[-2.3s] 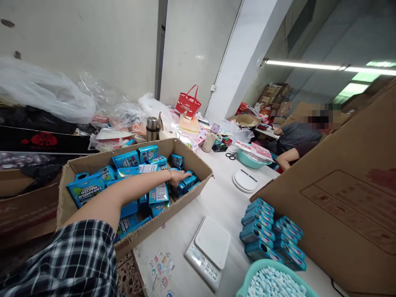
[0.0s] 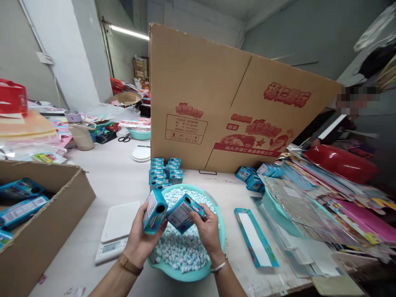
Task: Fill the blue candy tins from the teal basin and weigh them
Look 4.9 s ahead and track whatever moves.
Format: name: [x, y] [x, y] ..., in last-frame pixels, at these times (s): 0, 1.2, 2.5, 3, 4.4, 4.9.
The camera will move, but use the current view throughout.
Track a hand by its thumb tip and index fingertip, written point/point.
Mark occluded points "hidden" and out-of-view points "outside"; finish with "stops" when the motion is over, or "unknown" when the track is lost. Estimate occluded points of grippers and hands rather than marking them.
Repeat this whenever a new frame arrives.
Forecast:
blue candy tin: [155, 211] [190, 196] [176, 204] [180, 208] [174, 207] [173, 218]
blue candy tin: [184, 214] [196, 208] [176, 212] [180, 198] [173, 197] [172, 225]
left hand: [155, 206]/[160, 206] [186, 215]/[199, 196] [166, 217]/[176, 199] [180, 213]/[180, 191] [172, 213]/[175, 190] [162, 227]/[174, 213]
right hand: [191, 211]/[191, 210] [204, 202]/[197, 211] [181, 197]/[181, 202] [197, 183]/[196, 185] [190, 179]/[187, 181] [204, 216]/[203, 209]

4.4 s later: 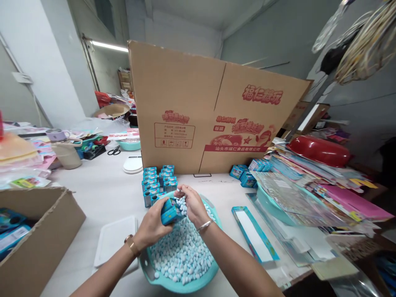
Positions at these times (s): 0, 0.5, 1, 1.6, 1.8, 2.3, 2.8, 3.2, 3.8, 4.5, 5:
blue candy tin: [170, 215] [169, 227] [175, 223] [174, 216] [176, 217] [176, 220] [178, 221] [173, 231] [163, 232] [174, 225] [175, 224]
blue candy tin: [168, 205] [169, 236] [172, 213] [174, 207] [174, 207] [176, 210] [179, 210] [177, 218] [168, 221] [176, 215] [176, 213]
left hand: [168, 222]/[169, 198] [158, 238]/[169, 222] [171, 231]/[175, 205] [175, 225]/[173, 201] [175, 225]/[174, 200] [174, 227]/[172, 202] [178, 231]/[175, 204] [174, 238]/[172, 209] [158, 238]/[163, 209] [172, 233]/[171, 204] [176, 232]/[174, 205]
right hand: [182, 184]/[179, 188] [200, 220]/[199, 213] [188, 196]/[187, 195] [186, 188]/[185, 192] [185, 188]/[184, 193] [184, 189]/[183, 194] [188, 192]/[187, 198] [193, 198]/[191, 202] [180, 226]/[179, 230] [190, 190]/[189, 190] [190, 195]/[191, 195]

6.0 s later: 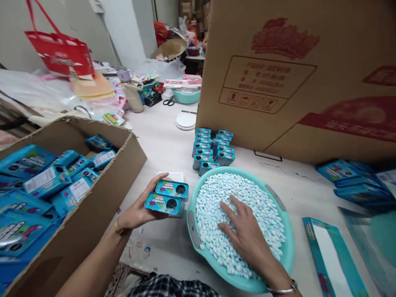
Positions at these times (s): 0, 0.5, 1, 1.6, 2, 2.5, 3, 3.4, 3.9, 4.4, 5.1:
blue candy tin: [165, 205] [156, 195] [160, 254] [172, 248] stops
blue candy tin: [172, 190] [167, 182] [168, 184] [168, 184] [168, 184] [172, 184] [240, 199] [240, 201] [210, 187] [162, 179] [164, 181]
left hand: [167, 215]/[166, 176] [159, 204]/[158, 190] [161, 261]/[164, 245] [146, 237]/[150, 215] [139, 195]/[134, 181] [170, 188]/[171, 179] [235, 202]/[253, 194] [234, 205]/[254, 194] [206, 192]/[214, 179] [161, 183]/[159, 175] [134, 190]/[132, 179]
right hand: [223, 221]/[221, 202] [218, 217]/[217, 208] [252, 202]/[250, 207] [243, 202]/[243, 201] [238, 208]/[240, 205] [240, 204]/[237, 197] [255, 196]/[247, 191] [249, 193]/[244, 190] [239, 191]/[238, 187] [244, 197]/[243, 197] [207, 178]/[209, 181]

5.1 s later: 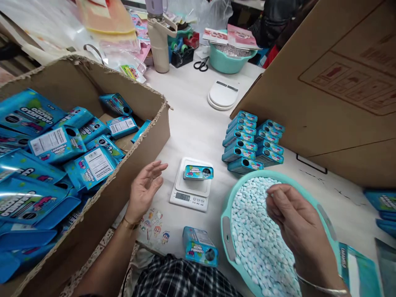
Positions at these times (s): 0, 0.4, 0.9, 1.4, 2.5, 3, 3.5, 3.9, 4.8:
blue candy tin: [200, 247] [200, 247] [200, 247] [200, 247] [200, 247] [200, 247] [200, 247] [200, 247] [179, 205]
blue candy tin: [198, 172] [198, 172] [198, 172] [198, 172] [215, 119] [225, 111] stops
left hand: [163, 177]/[160, 162] [183, 182]/[181, 162] [182, 178]/[177, 157] [199, 178]/[200, 156] [217, 120]/[219, 116] [219, 117]/[237, 102] [256, 96]/[254, 81] [204, 284]/[212, 240] [186, 212]/[187, 197]
right hand: [274, 191]/[268, 193] [219, 168]/[217, 171] [272, 173]/[260, 174] [355, 249]/[332, 246] unknown

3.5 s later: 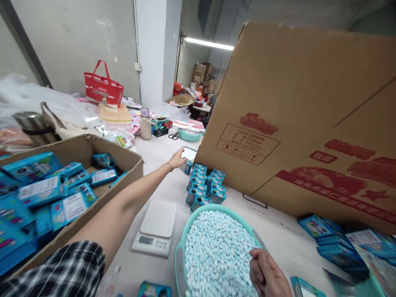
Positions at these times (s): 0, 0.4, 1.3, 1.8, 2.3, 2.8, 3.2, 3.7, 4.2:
blue candy tin: [155, 290] [155, 290] [140, 232] [162, 208] [161, 205] [161, 205] [165, 207] [162, 206] [160, 206]
left hand: [193, 157]/[192, 150] outside/[165, 267] [144, 237]/[147, 223] [163, 212]/[167, 201] [127, 222]/[128, 207] [153, 209]/[153, 193] [169, 213]/[168, 199] [166, 212]/[166, 197] [155, 210]/[156, 193]
right hand: [259, 248]/[250, 254] [257, 255]/[252, 262] [222, 251]/[222, 249] [231, 242]/[231, 243] [243, 237]/[243, 241] [217, 201]/[217, 205] [184, 176]/[178, 184] [189, 174]/[182, 184] [188, 176]/[185, 185]

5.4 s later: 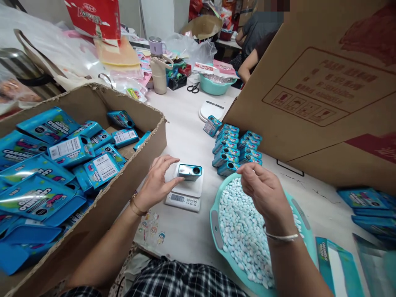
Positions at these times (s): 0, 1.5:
right hand: [246, 167]/[239, 174] [197, 163]/[198, 166]

